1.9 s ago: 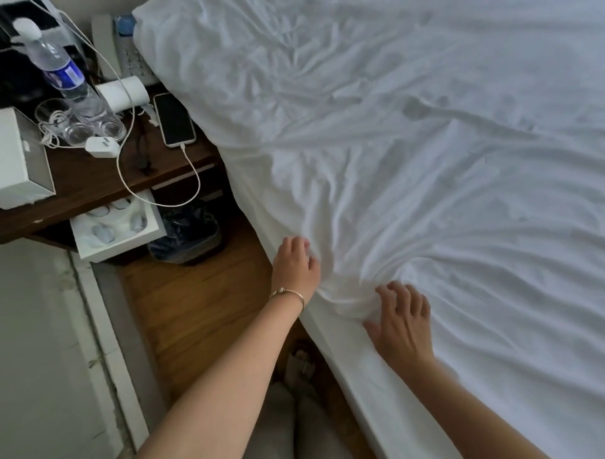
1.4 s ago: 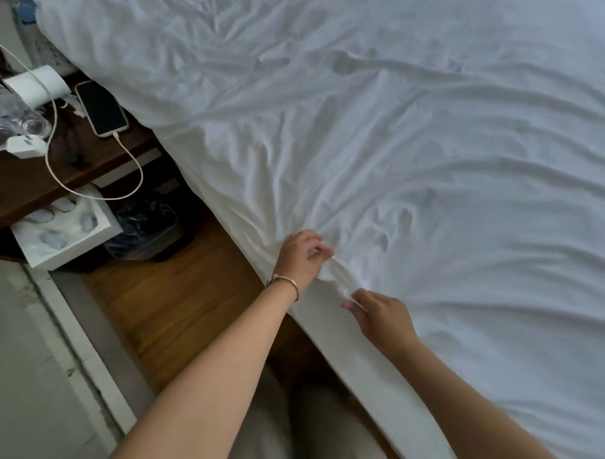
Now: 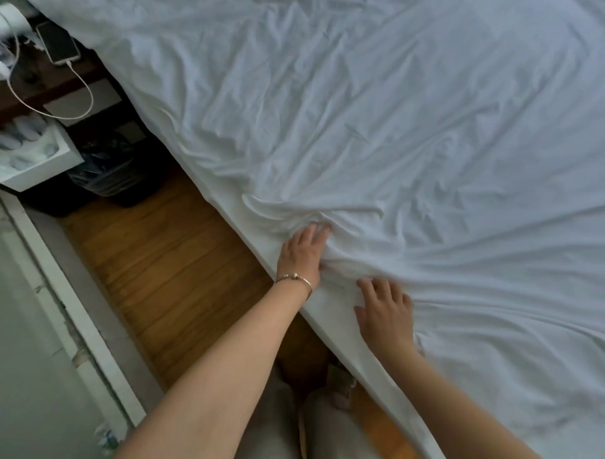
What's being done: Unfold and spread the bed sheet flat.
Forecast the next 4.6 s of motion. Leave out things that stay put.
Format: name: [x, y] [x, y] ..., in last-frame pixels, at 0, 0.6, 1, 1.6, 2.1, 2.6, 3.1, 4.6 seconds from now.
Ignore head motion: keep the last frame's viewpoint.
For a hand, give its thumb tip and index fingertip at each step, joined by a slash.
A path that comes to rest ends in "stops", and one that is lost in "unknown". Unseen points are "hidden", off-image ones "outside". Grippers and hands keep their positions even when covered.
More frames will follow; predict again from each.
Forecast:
white bed sheet: [397, 161] [421, 176] [430, 186] [473, 236] [500, 251] [538, 300] [565, 316] [598, 351]
left hand: [316, 257]/[329, 223] [308, 275]/[318, 261] [340, 321]/[374, 305] [436, 435]/[455, 397] [505, 418]/[486, 373] [499, 400]/[489, 412] outside outside/[461, 456]
right hand: [360, 314]/[366, 287] [364, 326]/[374, 316] [418, 389]/[409, 362] outside/[481, 448] [528, 413]/[537, 408] [534, 416]/[538, 406] outside/[545, 438] outside

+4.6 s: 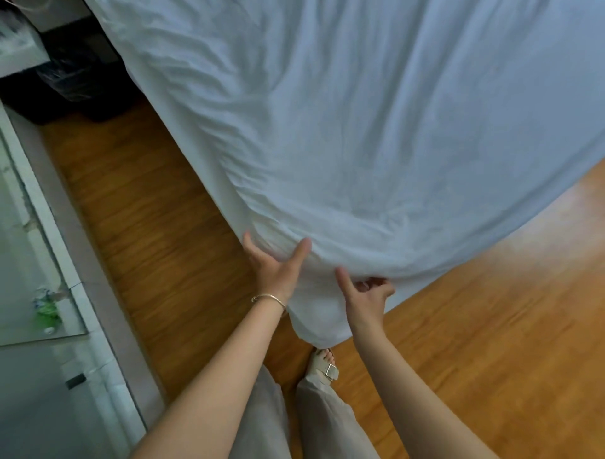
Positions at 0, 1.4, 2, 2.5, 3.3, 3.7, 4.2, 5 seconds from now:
white bed sheet: [350, 123] [354, 131] [342, 132] [335, 142] [328, 195] [330, 192] [334, 176] [350, 123]
left hand: [312, 241]/[252, 229] [315, 266]/[321, 237] [322, 248]/[326, 220] [289, 310]/[289, 307] [310, 343]/[308, 339] [299, 331]/[304, 324] [306, 353]/[322, 348] [333, 226]/[325, 214]
right hand: [334, 272]/[369, 272] [355, 287]/[352, 267] [320, 259]/[345, 242] [311, 342]/[318, 334] [324, 358]/[324, 357] [326, 353]/[314, 332] [333, 354]/[334, 346] [332, 277]/[350, 274]

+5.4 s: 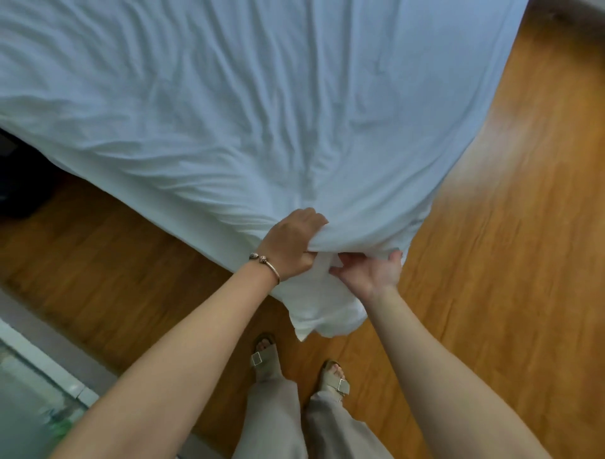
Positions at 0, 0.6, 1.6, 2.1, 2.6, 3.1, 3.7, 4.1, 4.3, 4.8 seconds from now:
white bed sheet: [274, 114] [268, 108] [284, 134] [218, 124] [148, 63] [94, 38] outside outside outside outside
left hand: [312, 242]/[325, 228] [316, 259]/[321, 245] [306, 275]/[302, 240] [173, 215]/[179, 177] [79, 169]/[111, 133] [4, 113]/[23, 107] outside outside outside outside
right hand: [395, 239]/[352, 230] [332, 275]/[338, 265] [314, 250]/[323, 227] [257, 234]/[278, 221] [124, 151]/[143, 150] [86, 148]/[86, 147] outside outside outside outside

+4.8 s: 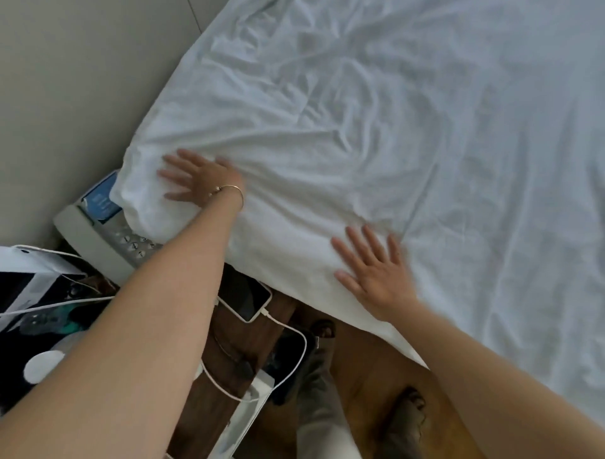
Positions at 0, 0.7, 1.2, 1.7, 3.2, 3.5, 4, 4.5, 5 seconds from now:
white bed sheet: [402, 170] outside outside outside outside outside outside outside outside
left hand: [221, 161]/[184, 150] outside outside outside outside outside outside outside outside
right hand: [338, 271]/[336, 238] outside outside outside outside outside outside outside outside

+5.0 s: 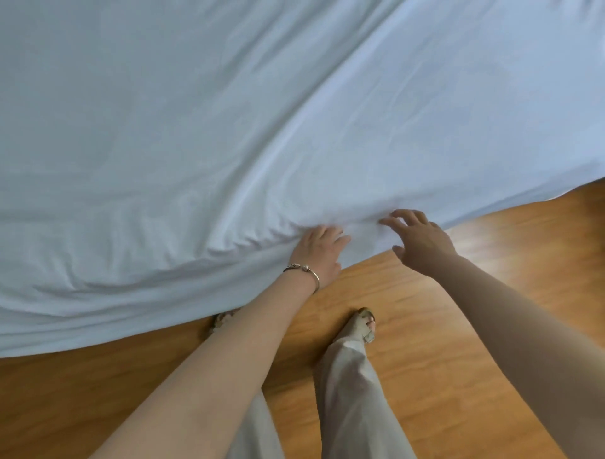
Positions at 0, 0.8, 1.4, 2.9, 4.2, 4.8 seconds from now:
white bed sheet: [265, 133] [423, 89] [555, 39] outside outside outside
left hand: [338, 259]/[349, 232] [548, 178]/[546, 156] outside outside outside outside
right hand: [393, 244]/[382, 217] [580, 173]/[577, 150] outside outside outside outside

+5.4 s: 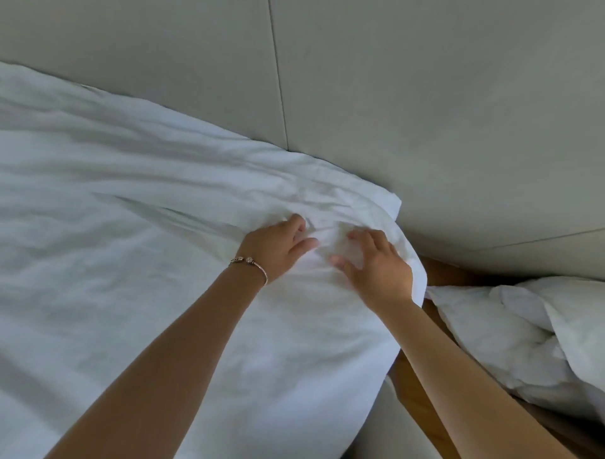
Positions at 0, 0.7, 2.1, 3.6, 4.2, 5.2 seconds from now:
white bed sheet: [170, 256] [186, 244] [199, 241] [247, 265] [230, 274] [251, 271]
left hand: [311, 239]/[300, 228] [289, 236]/[284, 235] [351, 235]/[334, 219] [370, 286]/[357, 281] [361, 261]/[355, 263] [325, 230]/[316, 192]
right hand: [335, 253]/[350, 232] [328, 247]/[326, 250] [378, 284]/[397, 280] [423, 262]/[422, 254] [398, 264]/[392, 263] [363, 215]/[372, 183]

